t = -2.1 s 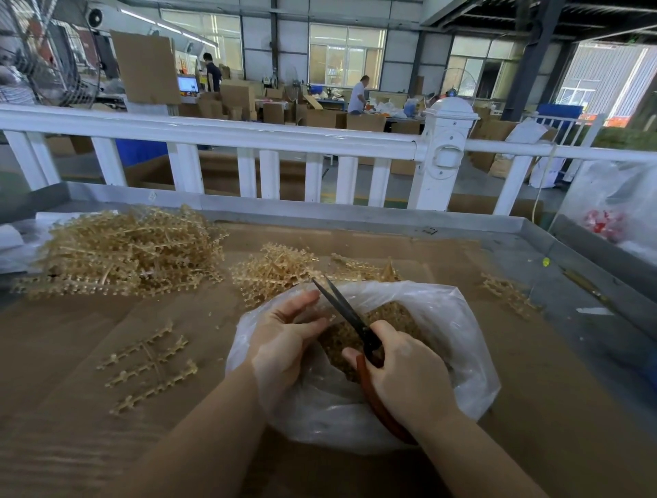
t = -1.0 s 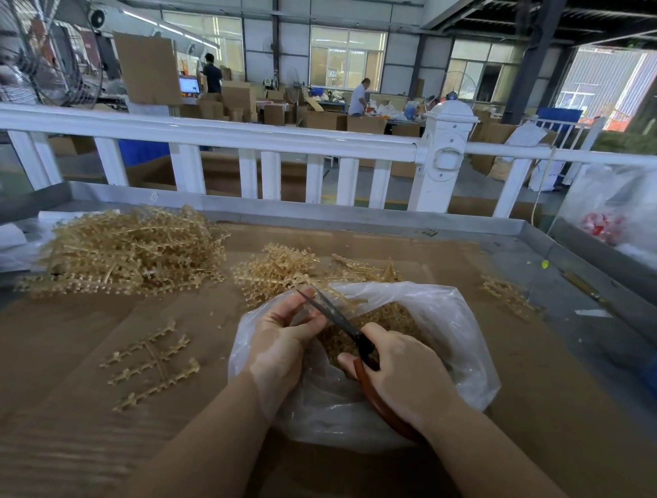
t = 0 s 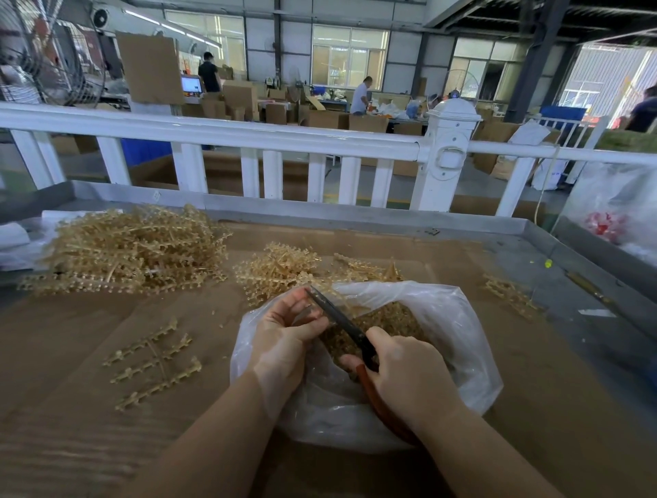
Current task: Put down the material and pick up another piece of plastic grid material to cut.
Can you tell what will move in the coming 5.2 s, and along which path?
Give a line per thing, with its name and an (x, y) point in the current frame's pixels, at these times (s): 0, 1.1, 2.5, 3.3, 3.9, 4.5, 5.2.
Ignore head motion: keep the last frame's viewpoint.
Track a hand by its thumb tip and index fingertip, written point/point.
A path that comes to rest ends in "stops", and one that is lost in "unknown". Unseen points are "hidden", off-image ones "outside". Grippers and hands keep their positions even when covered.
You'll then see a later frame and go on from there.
left hand: (326, 326)/(314, 290) (316, 310)/(314, 293) (318, 315)/(305, 310) (321, 316)/(323, 308) (318, 319)/(325, 311) (319, 319)/(320, 310) (321, 317)/(317, 316)
right hand: (339, 351)/(359, 346) (339, 358)/(358, 347) (344, 356)/(360, 348) (341, 365)/(360, 350) (344, 367)/(365, 355) (345, 367)/(362, 346) (344, 365)/(369, 355)

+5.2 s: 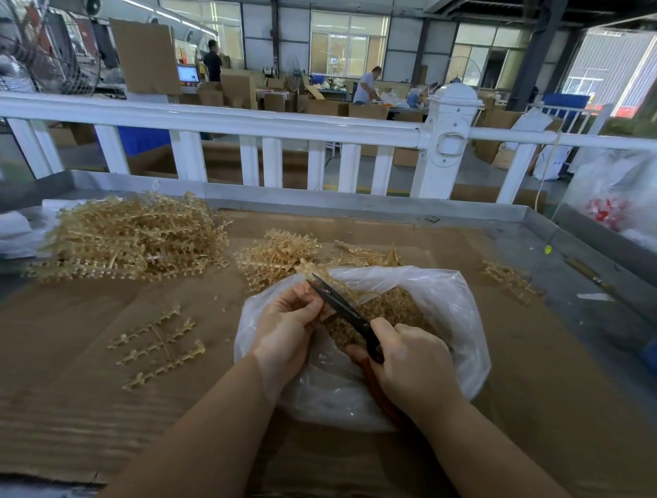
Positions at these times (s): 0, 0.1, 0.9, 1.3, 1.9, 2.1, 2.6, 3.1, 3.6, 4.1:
red-handled scissors: (369, 335) (368, 334) (367, 329) (364, 327) (361, 327) (362, 329) (376, 325) (365, 324) (356, 321) (357, 322)
left hand: (322, 301)/(319, 299) (322, 302)/(318, 297) (319, 298)/(323, 287) (316, 298)/(323, 286) (317, 296)/(318, 284) (320, 298)/(322, 282) (316, 287)/(323, 288) (315, 290)/(321, 288) (317, 292)/(324, 291) (318, 296)/(327, 294)
right hand: (345, 346)/(370, 337) (345, 345)/(370, 338) (348, 344)/(365, 324) (349, 342)/(365, 327) (340, 338)/(362, 331) (338, 337)/(361, 334) (351, 334)/(366, 331) (342, 332)/(356, 321) (329, 326)/(351, 321) (330, 327)/(350, 319)

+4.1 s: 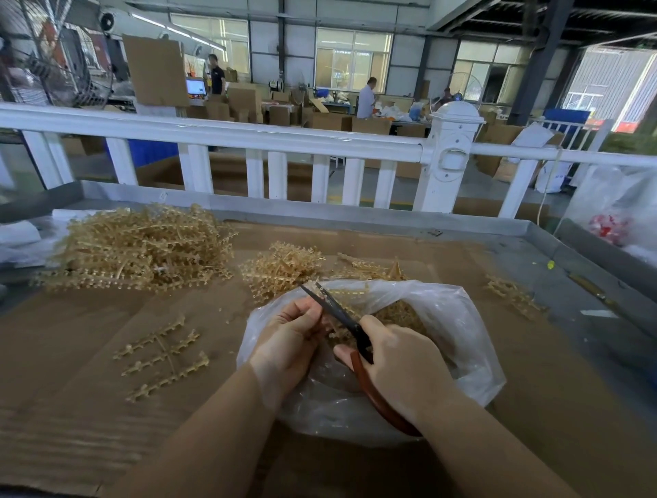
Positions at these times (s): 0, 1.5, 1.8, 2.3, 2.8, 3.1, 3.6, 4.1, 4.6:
red-handled scissors: (360, 337) (354, 338) (356, 338) (351, 335) (349, 335) (352, 333) (352, 333) (352, 331) (369, 278)
golden plastic grid piece: (332, 310) (332, 310) (333, 310) (332, 310) (332, 311) (335, 312) (336, 312) (336, 313) (332, 293)
left hand: (322, 309)/(330, 307) (319, 310)/(330, 304) (320, 310)/(329, 306) (324, 307)/(332, 305) (323, 307)/(322, 311) (327, 312)/(324, 311) (328, 316)/(327, 312) (330, 315)/(326, 313) (330, 291)/(328, 285)
right hand: (334, 342)/(353, 333) (332, 340)/(350, 322) (334, 341)/(351, 327) (326, 334)/(346, 326) (330, 329)/(347, 328) (327, 331)/(350, 334) (324, 332)/(349, 334) (325, 330)/(348, 330) (334, 283)/(356, 278)

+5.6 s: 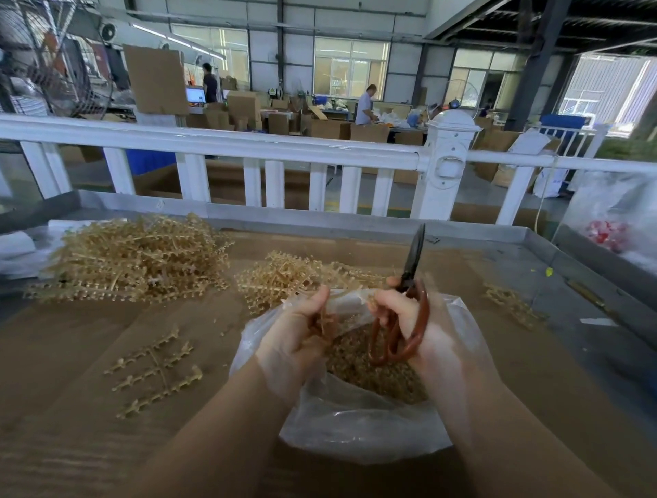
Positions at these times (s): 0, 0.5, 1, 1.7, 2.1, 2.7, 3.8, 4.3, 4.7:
red-handled scissors: (404, 291) (376, 307) (371, 333) (371, 339) (370, 338) (364, 349) (362, 353) (364, 357) (361, 351)
golden plastic grid piece: (327, 313) (318, 313) (300, 311) (295, 313) (293, 313) (288, 319) stops
left hand: (334, 287)/(334, 294) (344, 320)/(341, 314) (325, 311)/(318, 305) (325, 323)/(317, 316) (332, 330)/(325, 312) (321, 328)/(320, 314) (326, 330)/(321, 308) (320, 317)/(320, 308) (329, 329)/(332, 319)
right hand: (373, 296)/(383, 281) (355, 324)/(359, 310) (349, 337)/(361, 328) (350, 353)/(367, 330) (348, 352)/(366, 328) (342, 364)/(354, 343) (334, 357)/(361, 361) (337, 365)/(361, 360) (335, 359)/(356, 349)

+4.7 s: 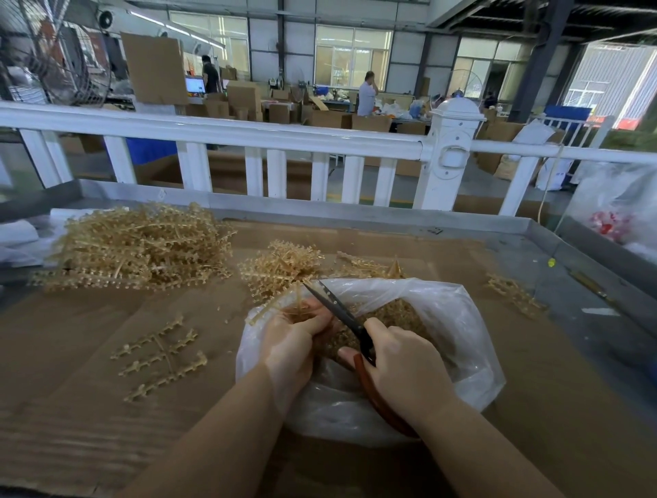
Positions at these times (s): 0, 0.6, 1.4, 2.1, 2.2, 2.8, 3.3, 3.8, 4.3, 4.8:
red-handled scissors: (363, 338) (364, 341) (364, 338) (363, 333) (363, 332) (359, 328) (368, 316) (383, 278) (402, 273) (397, 281)
golden plastic grid piece: (293, 305) (293, 304) (295, 308) (300, 305) (299, 304) (301, 302) (307, 302) (326, 294) (348, 295) (349, 302)
left hand: (331, 317)/(335, 307) (322, 314)/(328, 299) (330, 310)/(329, 304) (337, 316)/(333, 310) (337, 317)/(334, 312) (337, 320)/(334, 313) (336, 309)/(337, 307) (334, 281)/(360, 284) (326, 280)/(333, 293) (336, 295)/(344, 304)
right hand: (339, 346)/(358, 337) (339, 348)/(358, 336) (339, 348)/(358, 338) (337, 339)/(360, 336) (336, 337)/(359, 334) (332, 327)/(357, 332) (341, 319)/(355, 315) (350, 291)/(363, 277) (370, 297)/(380, 271) (366, 302)/(376, 278)

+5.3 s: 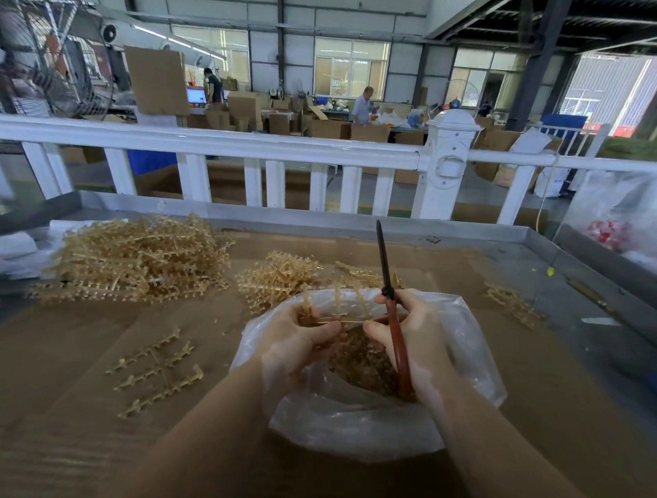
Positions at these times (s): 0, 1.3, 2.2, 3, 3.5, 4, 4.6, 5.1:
red-handled scissors: (390, 300) (358, 335) (356, 336) (361, 340) (362, 340) (362, 341) (371, 337) (361, 341)
golden plastic grid piece: (337, 316) (299, 293) (300, 293) (306, 295) (304, 292) (306, 290) (318, 312) (319, 320)
left hand: (340, 330)/(324, 316) (312, 305)/(301, 298) (315, 306)/(305, 298) (324, 313)/(310, 305) (315, 308)/(307, 300) (319, 307)/(304, 302) (324, 325)/(323, 305) (319, 312)/(328, 315)
right hand: (363, 322)/(373, 304) (331, 354)/(347, 333) (326, 355)/(349, 340) (335, 351)/(354, 343) (337, 358)/(352, 335) (333, 357)/(362, 356) (343, 345)/(364, 352) (334, 354)/(353, 343)

